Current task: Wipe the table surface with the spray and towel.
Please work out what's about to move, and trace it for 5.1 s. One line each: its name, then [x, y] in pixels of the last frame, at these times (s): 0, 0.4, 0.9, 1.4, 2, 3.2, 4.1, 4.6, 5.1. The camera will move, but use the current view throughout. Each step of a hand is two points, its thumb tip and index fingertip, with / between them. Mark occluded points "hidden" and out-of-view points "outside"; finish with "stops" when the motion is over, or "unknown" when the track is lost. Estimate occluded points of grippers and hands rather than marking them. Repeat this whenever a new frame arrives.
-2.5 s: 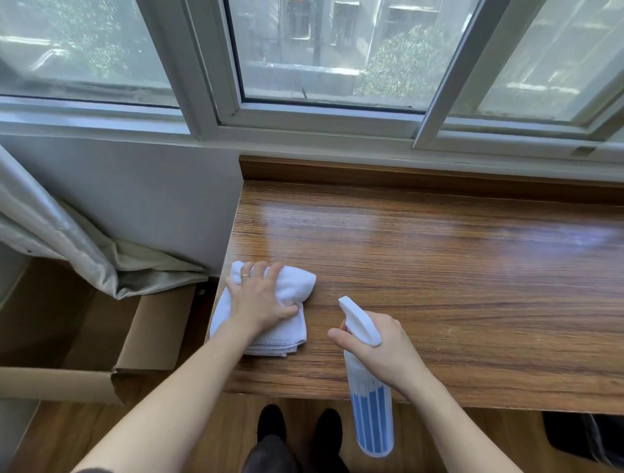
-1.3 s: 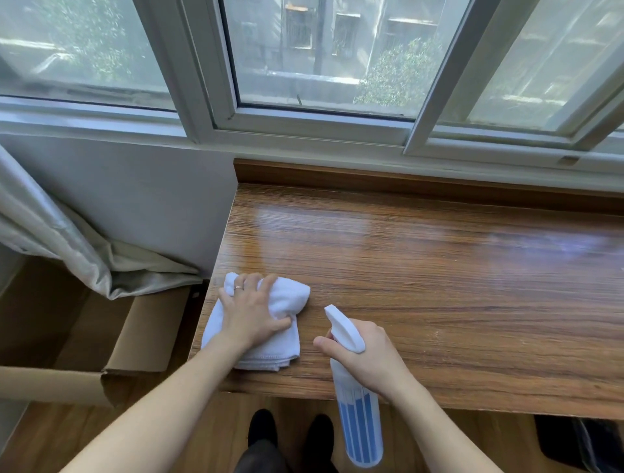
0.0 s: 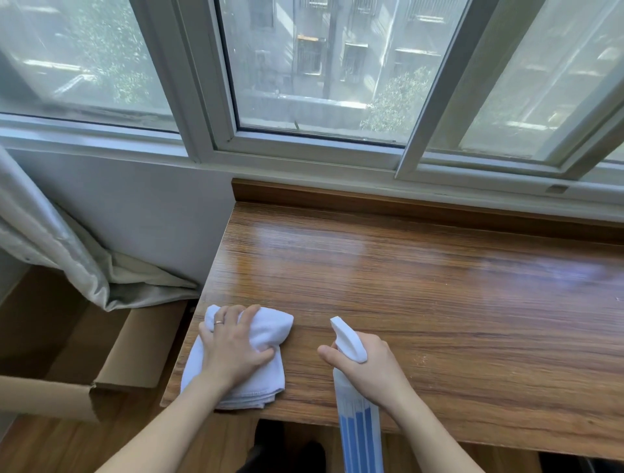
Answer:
folded white towel: [237, 356] [243, 299] [244, 294] [276, 317] [293, 249] [289, 285] [296, 236] [292, 283] [296, 251]
white and blue spray bottle: [356, 402] [355, 379] [351, 360] [377, 325] [379, 293] [369, 261] [369, 259] [364, 269] [360, 265]
left hand: [272, 350]/[256, 314] [274, 290]/[261, 259] [275, 286]/[262, 257] [309, 317]/[294, 285] [322, 240]/[305, 218] [319, 281]/[302, 253] [320, 231]/[306, 210] [321, 277]/[302, 251] [322, 242]/[307, 222]
right hand: [321, 345]/[343, 360] [323, 327]/[348, 346] [322, 312]/[345, 333] [347, 283]/[368, 299] [351, 259]/[366, 275] [343, 221]/[356, 235] [347, 220]/[359, 235] [341, 230]/[352, 244] [336, 228]/[349, 242]

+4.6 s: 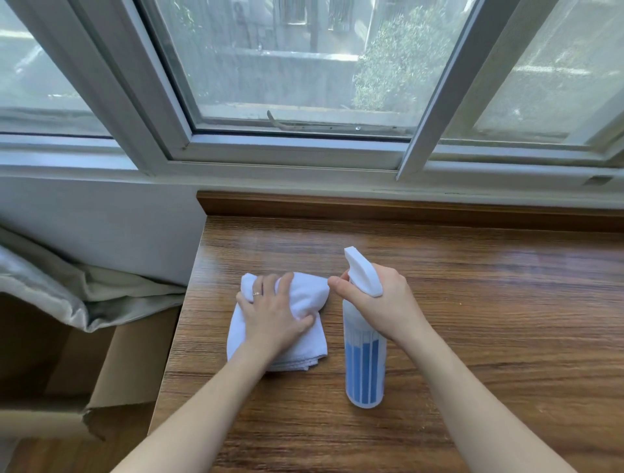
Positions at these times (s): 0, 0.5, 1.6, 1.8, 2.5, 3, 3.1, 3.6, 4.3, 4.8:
folded white towel: [279, 321] [282, 275] [274, 377] [274, 400] [280, 295] [278, 304] [276, 320] [275, 397] [278, 325] [272, 344]
white and blue spray bottle: [364, 330] [358, 322] [370, 362] [371, 370] [374, 353] [375, 356] [378, 362] [376, 393] [383, 423] [355, 426]
left hand: [313, 313]/[289, 277] [312, 264]/[293, 238] [313, 374]/[290, 329] [311, 398]/[291, 350] [311, 282]/[292, 253] [311, 292]/[292, 258] [310, 312]/[290, 276] [312, 388]/[290, 345] [318, 317]/[294, 277] [310, 345]/[284, 301]
right hand: [331, 277]/[347, 291] [324, 273]/[342, 287] [329, 304]/[352, 319] [331, 310]/[353, 325] [339, 295]/[356, 310] [339, 295]/[355, 310] [341, 300]/[357, 316] [333, 328]/[353, 341] [342, 353]/[363, 369] [323, 354]/[343, 373]

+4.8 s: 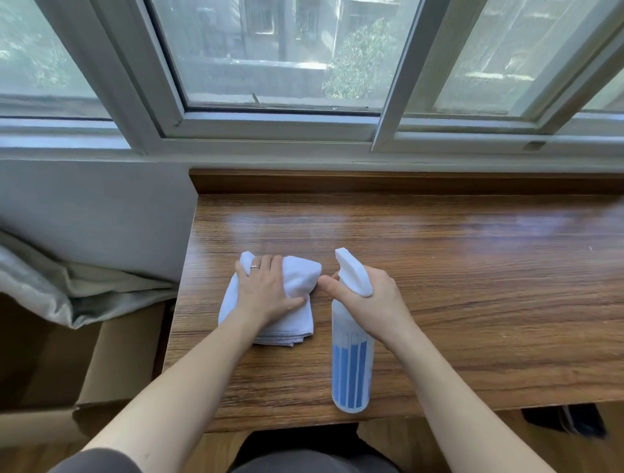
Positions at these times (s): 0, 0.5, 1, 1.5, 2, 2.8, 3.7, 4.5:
folded white towel: [270, 298] [267, 331] [275, 382] [269, 328] [269, 352] [270, 348] [268, 329] [271, 317]
white and blue spray bottle: [352, 333] [351, 343] [374, 368] [377, 366] [381, 375] [386, 351] [386, 340] [383, 330]
left hand: [305, 294]/[278, 263] [304, 327]/[277, 291] [314, 374]/[286, 335] [305, 320]/[281, 286] [304, 344]/[278, 311] [304, 335]/[280, 309] [304, 321]/[280, 292] [304, 306]/[282, 282]
right hand: [321, 277]/[339, 294] [313, 286]/[333, 301] [331, 311]/[351, 322] [334, 307]/[354, 321] [340, 315]/[360, 330] [346, 292]/[365, 307] [349, 279]/[372, 297] [348, 270]/[371, 289]

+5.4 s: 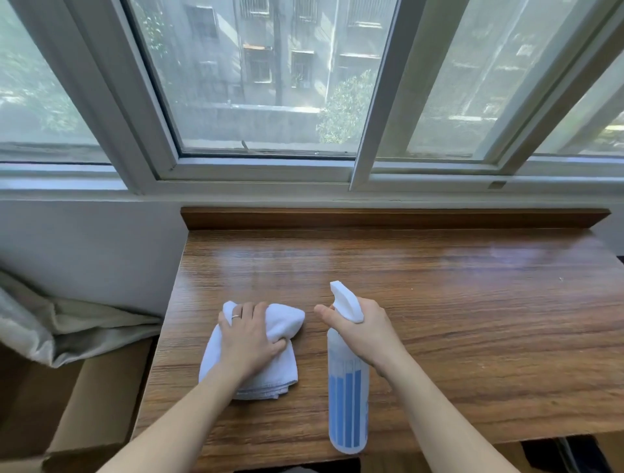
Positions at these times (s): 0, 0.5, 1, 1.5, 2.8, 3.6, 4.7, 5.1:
folded white towel: [252, 349] [253, 368] [259, 355] [279, 290] [291, 294] [292, 282] [291, 261] [291, 270]
white and blue spray bottle: [348, 369] [375, 362] [372, 340] [371, 309] [366, 280] [378, 286] stops
left hand: [283, 339]/[265, 312] [287, 354]/[264, 331] [291, 337]/[271, 317] [306, 273]/[285, 257] [319, 284]/[302, 267] [320, 273]/[304, 252] [317, 253]/[298, 242] [316, 263]/[295, 254]
right hand: [316, 304]/[339, 325] [339, 298]/[370, 316] [338, 283]/[363, 299] [342, 258]/[363, 277] [337, 239]/[350, 252] [350, 243]/[364, 258] stops

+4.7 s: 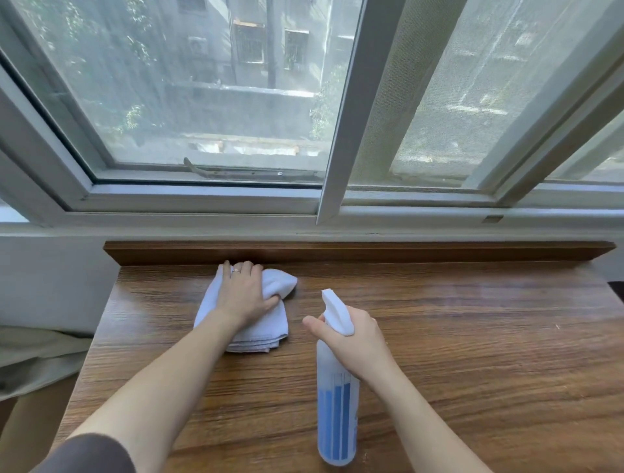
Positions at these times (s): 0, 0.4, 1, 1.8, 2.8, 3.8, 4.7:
folded white towel: [245, 307] [242, 322] [239, 404] outside [236, 446] [241, 436] outside
white and blue spray bottle: [337, 379] [334, 385] outside outside outside outside outside
left hand: [276, 298]/[255, 280] [272, 314]/[249, 299] [276, 393]/[247, 369] outside/[250, 439] [274, 435]/[246, 407] [277, 420]/[246, 406] outside/[257, 468]
right hand: [307, 316]/[325, 332] [302, 320]/[321, 337] [314, 397]/[339, 408] outside outside outside outside

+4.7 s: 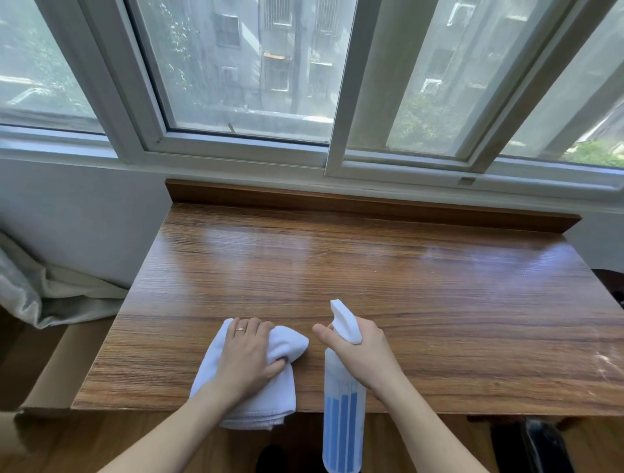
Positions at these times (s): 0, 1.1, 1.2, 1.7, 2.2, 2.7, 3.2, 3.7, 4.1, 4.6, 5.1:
folded white towel: [249, 372] [248, 369] [248, 370] [248, 369] [282, 378] [303, 316] [293, 366] [298, 338] [299, 299] [297, 330] [301, 290]
white and blue spray bottle: [344, 389] [361, 429] [362, 432] [368, 444] [369, 407] [389, 391] [388, 383] [389, 369] [396, 344] [394, 313] [394, 290]
left hand: [281, 358]/[268, 335] [282, 356]/[269, 330] [281, 354]/[266, 330] [282, 351]/[266, 330] [317, 361]/[299, 338] [330, 303]/[309, 292] [327, 360]/[314, 332] [328, 324]/[312, 306] [328, 290]/[307, 278] [328, 320]/[313, 298] [326, 277]/[309, 267]
right hand: [315, 323]/[333, 345] [327, 361]/[347, 380] [328, 364]/[350, 383] [332, 373]/[362, 393] [340, 342]/[355, 359] [359, 331]/[374, 346] [359, 326]/[372, 340] [361, 312]/[376, 328] [365, 294]/[379, 309] [363, 268]/[375, 281] [364, 251]/[377, 263]

